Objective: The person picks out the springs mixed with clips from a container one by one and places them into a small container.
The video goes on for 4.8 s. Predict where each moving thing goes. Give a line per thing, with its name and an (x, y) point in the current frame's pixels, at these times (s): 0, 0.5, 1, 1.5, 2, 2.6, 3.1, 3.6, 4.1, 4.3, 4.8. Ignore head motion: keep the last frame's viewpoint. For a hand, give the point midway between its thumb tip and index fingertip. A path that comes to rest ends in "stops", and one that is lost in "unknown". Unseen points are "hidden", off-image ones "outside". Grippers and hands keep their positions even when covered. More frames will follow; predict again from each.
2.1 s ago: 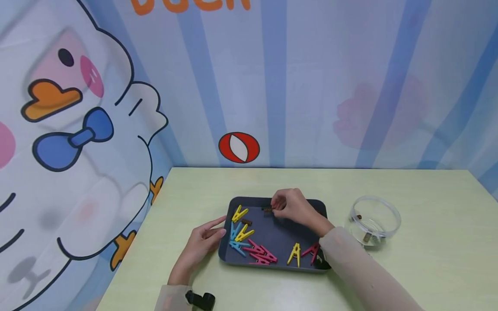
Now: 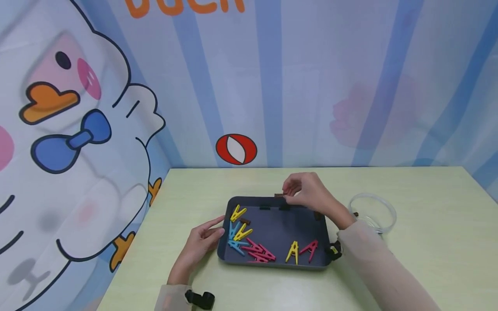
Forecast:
brown coil spring: (279, 195) (289, 192) (306, 189) (328, 189) (349, 193) (363, 200) (361, 204) (361, 214) stops
right hand: (281, 192) (290, 189) (306, 187) (327, 188) (347, 192) (359, 199) (358, 202) (356, 202) (351, 194) (348, 192) (341, 190)

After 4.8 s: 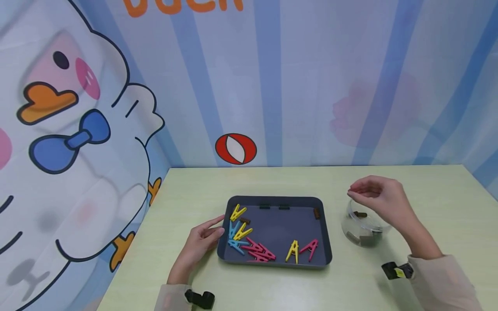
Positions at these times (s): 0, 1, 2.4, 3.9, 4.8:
right hand: (341, 189) (311, 190) (301, 195) (303, 201) (305, 204)

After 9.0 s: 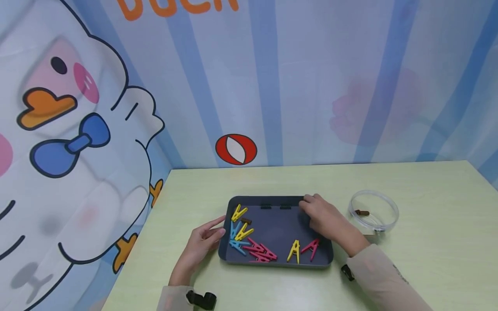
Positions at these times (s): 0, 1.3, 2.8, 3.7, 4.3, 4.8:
short brown coil spring: hidden (306, 208) (313, 196) (346, 194) (363, 201) (367, 206)
right hand: (302, 209) (298, 206) (306, 194) (337, 191) (351, 197) (355, 201)

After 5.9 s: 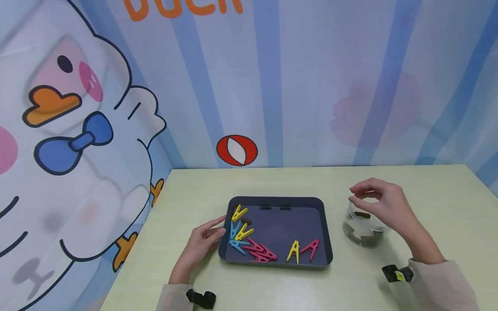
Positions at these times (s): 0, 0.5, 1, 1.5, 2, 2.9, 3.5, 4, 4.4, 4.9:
right hand: (341, 193) (326, 188) (313, 185) (301, 186) (293, 190) (286, 194) (283, 198) (281, 200) stops

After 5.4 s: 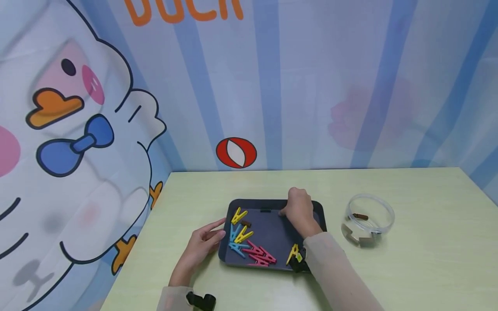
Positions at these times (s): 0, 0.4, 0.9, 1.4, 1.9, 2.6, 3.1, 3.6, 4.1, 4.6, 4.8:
dark green coil spring: hidden hidden hidden hidden hidden (286, 203) (286, 199) (287, 194) (291, 190) (304, 186) (312, 184)
right hand: (279, 207) (280, 208) (281, 210) (281, 209) (278, 207) (277, 199) (278, 196) (280, 192) (285, 188) (297, 185) (305, 183)

